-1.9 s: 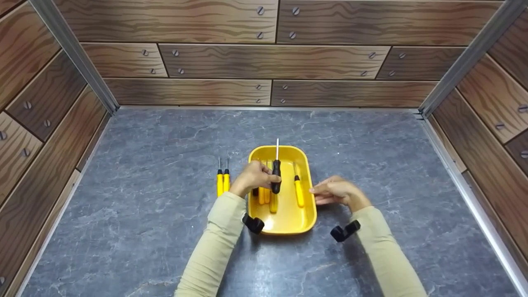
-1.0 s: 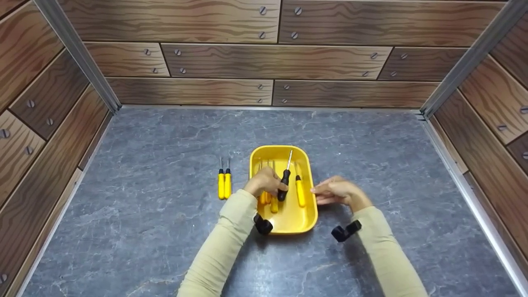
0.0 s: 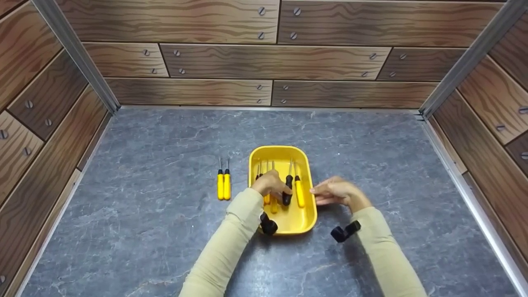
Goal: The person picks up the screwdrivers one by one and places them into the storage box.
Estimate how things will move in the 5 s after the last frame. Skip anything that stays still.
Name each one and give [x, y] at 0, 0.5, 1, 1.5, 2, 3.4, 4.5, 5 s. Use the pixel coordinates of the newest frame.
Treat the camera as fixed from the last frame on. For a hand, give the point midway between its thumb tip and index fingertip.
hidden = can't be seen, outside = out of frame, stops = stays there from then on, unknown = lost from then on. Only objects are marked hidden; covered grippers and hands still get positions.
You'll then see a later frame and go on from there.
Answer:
left hand: [294, 190] [297, 193] [298, 193] [299, 192] [299, 194] [295, 187] [285, 178] [278, 176]

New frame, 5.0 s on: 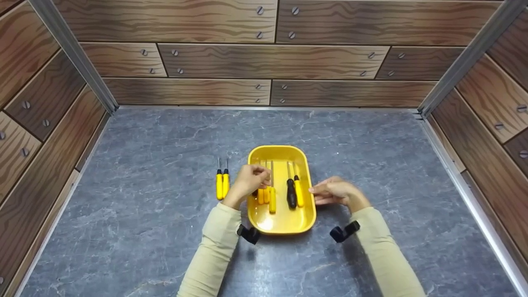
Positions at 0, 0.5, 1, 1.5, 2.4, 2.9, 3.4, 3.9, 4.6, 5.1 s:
left hand: [277, 176] [268, 173] [263, 172] [255, 176] [237, 178] [230, 181] [226, 185] [227, 188] stops

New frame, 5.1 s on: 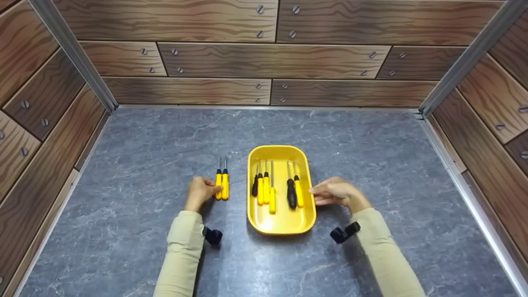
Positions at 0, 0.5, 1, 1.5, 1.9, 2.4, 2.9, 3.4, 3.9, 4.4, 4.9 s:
yellow screwdriver with black collar: [219, 179] [217, 179] [217, 179] [217, 176] [217, 176] [218, 174] [222, 173] [227, 172] [231, 171] [236, 169] [242, 168]
left hand: [228, 191] [226, 192] [226, 192] [226, 190] [225, 190] [225, 188] [230, 187] [235, 186] [238, 186] [244, 183] [249, 182]

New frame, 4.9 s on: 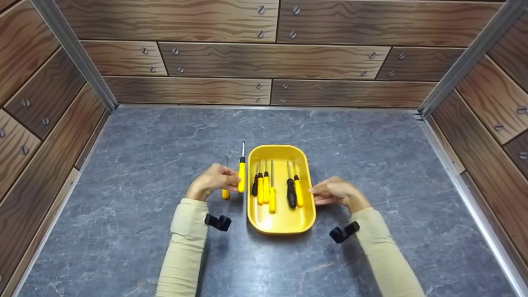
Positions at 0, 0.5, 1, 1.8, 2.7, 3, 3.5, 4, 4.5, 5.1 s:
yellow screwdriver with black collar: [243, 167] [247, 167] [253, 168] [263, 170] [273, 173] [276, 176] [279, 176] [280, 178] stops
left hand: [249, 182] [253, 182] [259, 183] [268, 185] [279, 187] [282, 191] [283, 192] stops

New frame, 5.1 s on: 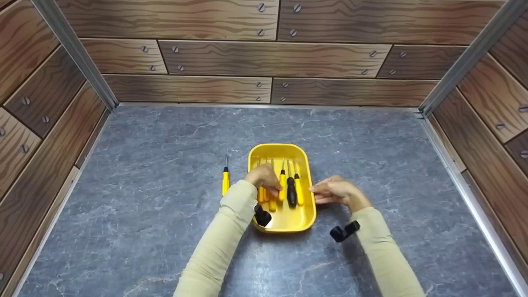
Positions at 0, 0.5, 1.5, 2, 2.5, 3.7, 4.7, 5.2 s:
left hand: [287, 190] [290, 193] [289, 194] [286, 192] [290, 188] [283, 175] [266, 169] [259, 169]

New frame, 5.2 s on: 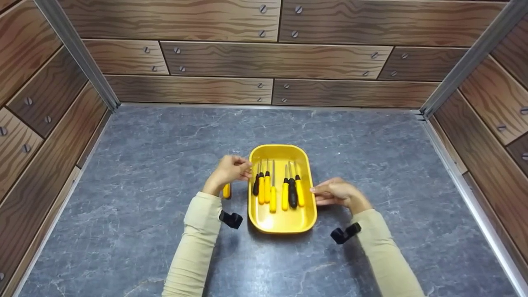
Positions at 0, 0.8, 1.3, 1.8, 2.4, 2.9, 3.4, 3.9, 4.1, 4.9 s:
left hand: [260, 169] [246, 176] [241, 179] [231, 186] [236, 189] [236, 189] [235, 189] [236, 189] [236, 188] [237, 184]

